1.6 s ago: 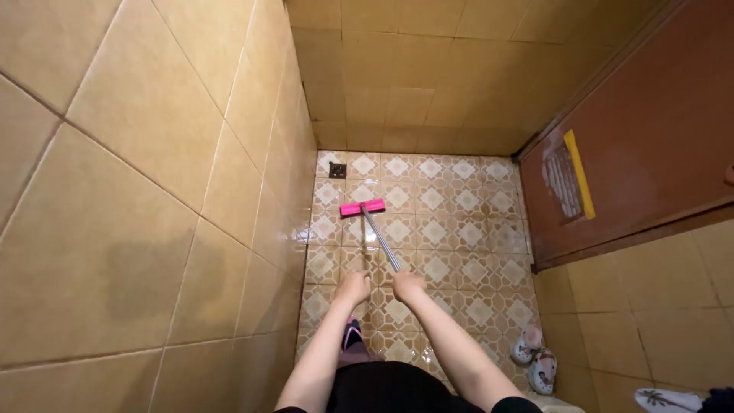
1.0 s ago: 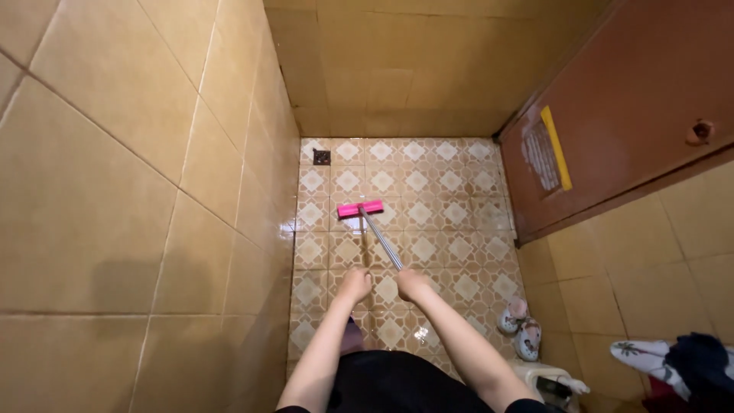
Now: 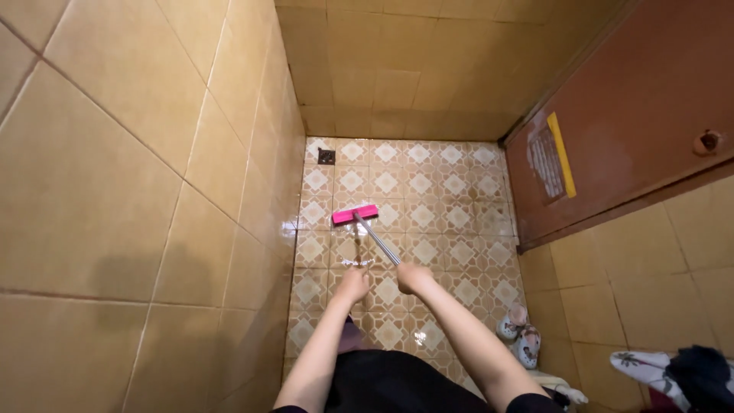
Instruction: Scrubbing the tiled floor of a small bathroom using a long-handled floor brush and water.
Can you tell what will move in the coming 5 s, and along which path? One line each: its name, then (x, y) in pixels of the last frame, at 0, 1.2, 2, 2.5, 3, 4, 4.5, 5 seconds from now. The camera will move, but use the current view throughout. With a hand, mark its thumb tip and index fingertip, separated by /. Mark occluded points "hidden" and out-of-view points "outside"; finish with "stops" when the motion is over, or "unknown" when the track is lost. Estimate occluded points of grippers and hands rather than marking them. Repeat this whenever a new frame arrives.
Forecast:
pink floor brush with metal handle: (362, 223) (362, 214) (362, 227) (358, 214) (355, 210) (373, 233) (378, 231) (374, 217)

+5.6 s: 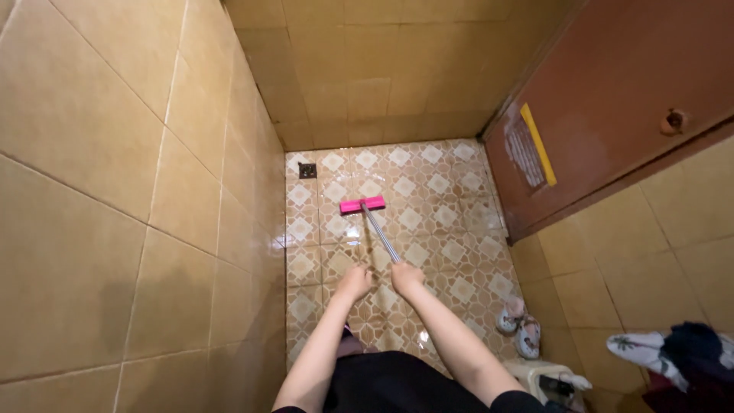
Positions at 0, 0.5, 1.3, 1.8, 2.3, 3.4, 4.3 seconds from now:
pink floor brush with metal handle: (368, 213) (376, 224) (376, 232) (376, 222) (379, 213) (399, 237) (411, 219)
left hand: (372, 269)/(373, 264) (379, 278)/(380, 272) (385, 278)/(387, 271) (382, 270)/(383, 266) (381, 267)/(382, 262) (397, 275)/(399, 267) (394, 266)/(395, 260)
right hand: (398, 271)/(400, 271) (410, 276)/(410, 277) (410, 284)/(411, 284) (406, 276)/(406, 276) (407, 270)/(406, 271) (424, 291)/(424, 290) (426, 278)/(428, 279)

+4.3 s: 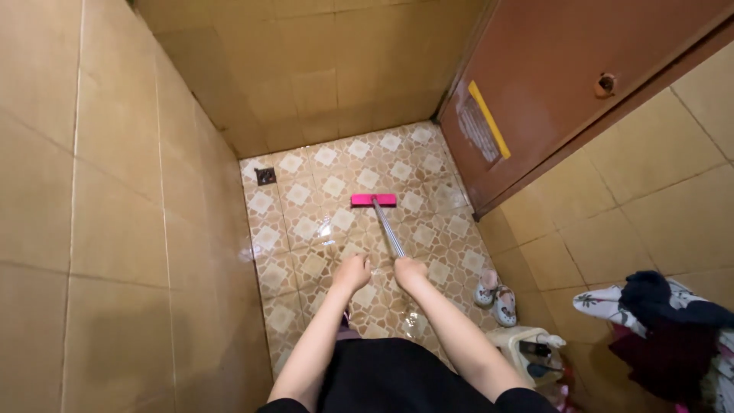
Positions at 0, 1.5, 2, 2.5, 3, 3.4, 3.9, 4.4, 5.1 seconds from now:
pink floor brush with metal handle: (378, 210) (382, 228) (387, 209) (390, 194) (397, 199) (405, 213) (406, 229) (412, 217) (420, 187)
left hand: (368, 259)/(369, 253) (377, 264)/(382, 254) (375, 258)/(376, 252) (370, 248)/(370, 243) (381, 253)/(381, 248) (394, 263)/(393, 258) (395, 269)/(397, 258) (395, 265)/(398, 256) (405, 234)/(406, 230)
right hand: (403, 265)/(405, 265) (408, 289)/(412, 287) (410, 265)/(410, 266) (408, 254)/(411, 261) (418, 260)/(422, 268) (427, 277)/(427, 277) (425, 298)/(426, 296) (425, 278)/(429, 279) (433, 247)/(434, 246)

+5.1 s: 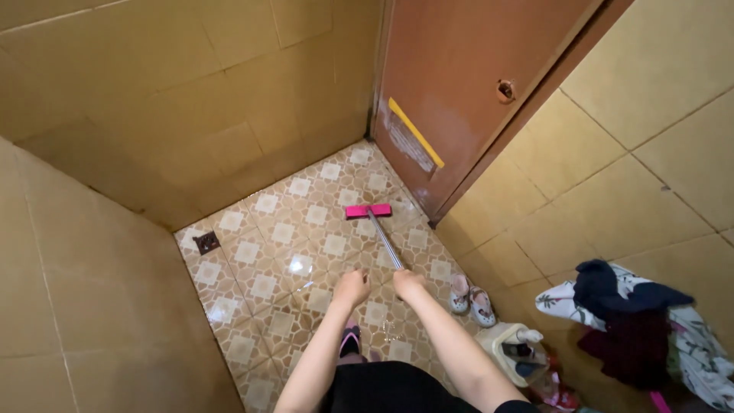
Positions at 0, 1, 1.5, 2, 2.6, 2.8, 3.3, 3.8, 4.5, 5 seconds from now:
pink floor brush with metal handle: (374, 220) (384, 218) (388, 226) (390, 232) (391, 230) (392, 222) (395, 202) (401, 193) (402, 203) (409, 210)
left hand: (368, 278)/(368, 271) (374, 280)/(376, 273) (379, 281)/(381, 273) (380, 274)/(383, 267) (382, 270)/(386, 260) (383, 264)/(389, 256) (383, 248)/(385, 245) (384, 245)/(383, 243) (393, 252)/(397, 246) (396, 248)/(400, 243)
right hand: (401, 278)/(403, 275) (414, 286)/(413, 280) (411, 294)/(414, 294) (412, 296)/(413, 291) (413, 289)/(415, 285) (411, 287)/(414, 283) (411, 268)/(412, 270) (423, 260)/(426, 253) (423, 271)/(426, 270) (431, 273)/(433, 273)

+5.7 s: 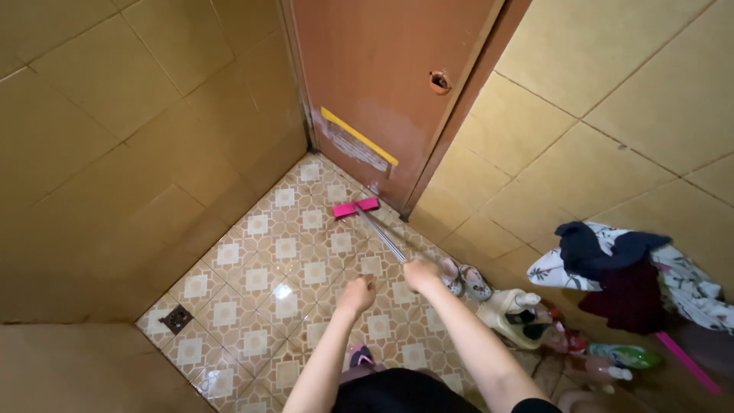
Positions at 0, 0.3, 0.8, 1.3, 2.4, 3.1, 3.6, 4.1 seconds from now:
pink floor brush with metal handle: (365, 216) (364, 212) (358, 208) (370, 217) (392, 245) (397, 258) (404, 275) (400, 266)
left hand: (372, 283)/(375, 273) (373, 278)/(374, 268) (374, 276)/(375, 265) (378, 284)/(380, 272) (393, 316)/(392, 304) (398, 325)/(400, 310) stops
right hand: (407, 264)/(412, 268) (408, 269)/(408, 269) (399, 267)/(400, 261) (409, 270)/(414, 273) (432, 301)/(434, 301) (435, 320)/(436, 315) (447, 343)/(448, 336) (450, 330)/(450, 323)

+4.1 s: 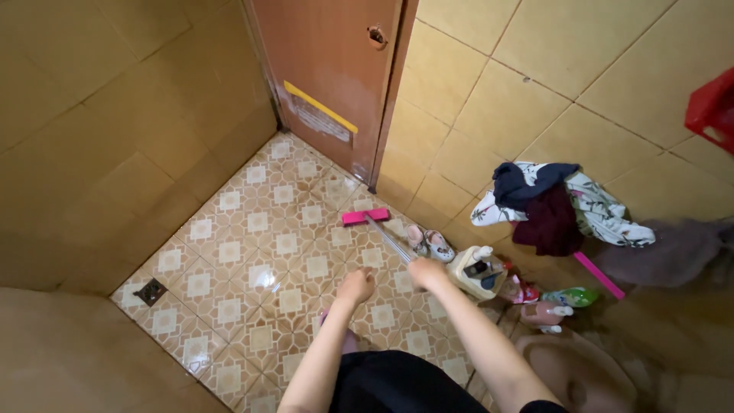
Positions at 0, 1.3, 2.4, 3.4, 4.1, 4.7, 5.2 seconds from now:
pink floor brush with metal handle: (374, 225) (367, 216) (361, 235) (359, 209) (358, 213) (359, 228) (368, 246)
right hand: (422, 281)/(422, 275) (406, 281)/(406, 273) (400, 289)/(402, 287) (405, 271)/(406, 269) (402, 271)/(403, 268) (406, 286)/(405, 281) (417, 290)/(416, 285)

